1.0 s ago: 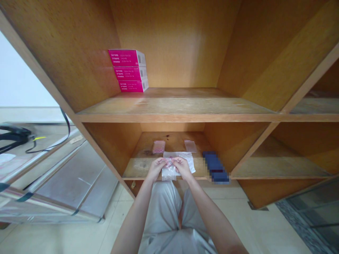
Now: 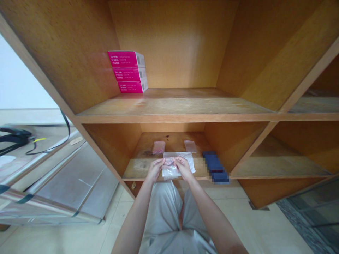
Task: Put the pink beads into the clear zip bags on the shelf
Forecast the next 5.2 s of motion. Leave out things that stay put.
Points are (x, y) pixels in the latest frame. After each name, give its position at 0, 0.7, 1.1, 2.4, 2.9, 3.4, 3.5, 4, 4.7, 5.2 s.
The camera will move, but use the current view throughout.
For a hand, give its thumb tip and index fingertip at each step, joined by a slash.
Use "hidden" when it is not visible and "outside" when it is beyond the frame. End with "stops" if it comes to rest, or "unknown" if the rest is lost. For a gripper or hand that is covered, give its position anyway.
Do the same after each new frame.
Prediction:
clear zip bag: (170, 169) (172, 163) (168, 156) (189, 143) (190, 145) stops
left hand: (166, 160)/(169, 161) (170, 163)/(170, 165) (165, 158)/(166, 160) (164, 157)/(167, 158) (164, 158)/(167, 159) (167, 160)/(169, 161) (168, 161)/(169, 161) (167, 160)/(169, 160) (161, 150)/(161, 151) (159, 149)/(161, 150)
right hand: (174, 159)/(174, 164) (179, 155)/(177, 157) (175, 159)/(173, 158) (191, 144)/(192, 142) (190, 145)/(192, 141) (179, 154)/(177, 152) stops

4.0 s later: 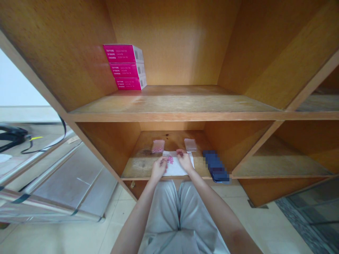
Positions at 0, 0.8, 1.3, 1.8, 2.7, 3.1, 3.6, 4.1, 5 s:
clear zip bag: (158, 146) (158, 146) (159, 145) (158, 149) (157, 158) (159, 163) (157, 165) (162, 165) (161, 164)
left hand: (166, 160)/(168, 160) (160, 149)/(160, 150) (159, 148)/(160, 149) unknown
right hand: (179, 155)/(176, 152) (181, 155)/(178, 153) (181, 155)/(178, 153) (180, 155)/(178, 153) (168, 156)/(166, 157) (164, 159)/(165, 165) (164, 161)/(163, 164) (166, 161)/(164, 164) (165, 163)/(162, 167)

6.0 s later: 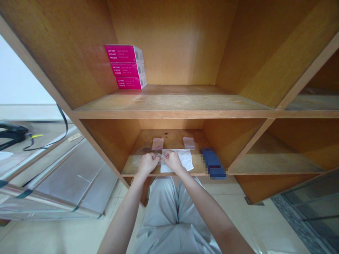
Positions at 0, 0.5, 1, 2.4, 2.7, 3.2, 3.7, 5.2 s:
left hand: (158, 158)/(156, 162) (158, 158)/(157, 163) (159, 158)/(158, 162) (163, 161)/(162, 147) (164, 161)/(162, 148) (159, 158)/(157, 148) (160, 158)/(158, 149) (169, 158)/(166, 150)
right hand: (165, 157)/(164, 158) (162, 159)/(157, 158) (162, 160)/(157, 161) (162, 158)/(158, 153) (162, 158)/(159, 153) (171, 149)/(169, 150) (177, 146)/(172, 145) (178, 146)/(171, 146)

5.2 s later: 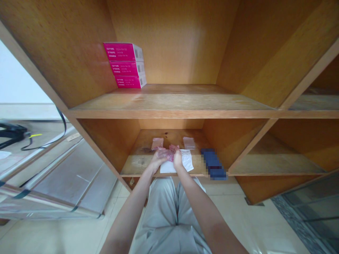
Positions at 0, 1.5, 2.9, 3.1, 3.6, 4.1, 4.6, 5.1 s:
clear zip bag: (164, 154) (165, 152) (161, 147) (158, 146) (159, 151) (161, 152) (166, 150) (167, 152)
left hand: (169, 158)/(166, 150) (172, 155)/(171, 149) (165, 148)/(166, 144) (161, 147)/(161, 143) (162, 151)/(162, 148) (162, 152)/(161, 147) (160, 153)/(163, 149) (158, 152)/(163, 150)
right hand: (178, 146)/(171, 146) (177, 147)/(171, 146) (180, 147)/(175, 145) (180, 147)/(175, 146) (179, 149)/(176, 146) (169, 148)/(169, 153) (170, 150)/(173, 150) (176, 148)/(175, 148)

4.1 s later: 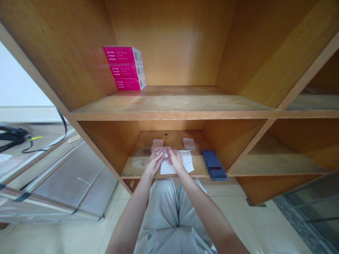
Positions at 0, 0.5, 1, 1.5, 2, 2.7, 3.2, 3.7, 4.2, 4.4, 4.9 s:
clear zip bag: (162, 153) (166, 151) (167, 153) (169, 160) (171, 163) (170, 165) (170, 168) stops
left hand: (163, 154)/(161, 149) (160, 154)/(163, 151) (158, 153)/(163, 151) (165, 157)/(165, 157) (165, 157)/(165, 157) (167, 159)/(167, 159) (168, 160)/(168, 161) (168, 161)/(168, 161) (170, 162)/(171, 162) stops
right hand: (169, 150)/(169, 154) (170, 151)/(173, 151) (176, 149)/(175, 149) (175, 153)/(175, 151) (177, 155)/(177, 158) (177, 156)/(177, 158) (174, 159)/(174, 160) stops

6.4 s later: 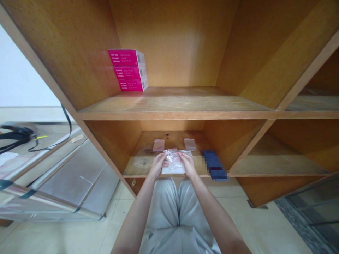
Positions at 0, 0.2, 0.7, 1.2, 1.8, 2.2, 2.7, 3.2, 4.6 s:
clear zip bag: (172, 158) (175, 153) (188, 141) (189, 142) stops
clear zip bag: (159, 145) (159, 145) (159, 145) (159, 145) (159, 145) (159, 145) (159, 145) (159, 144) (168, 152)
left hand: (167, 154)/(168, 155) (167, 154)/(169, 155) (166, 155)/(169, 155) (167, 155)/(170, 156) (167, 155)/(170, 156) (161, 150)/(162, 149) (163, 150)/(162, 150) (159, 145)/(159, 144) (159, 155)/(158, 154)
right hand: (180, 155)/(177, 153) (183, 150)/(180, 148) (189, 139)/(190, 136) unknown

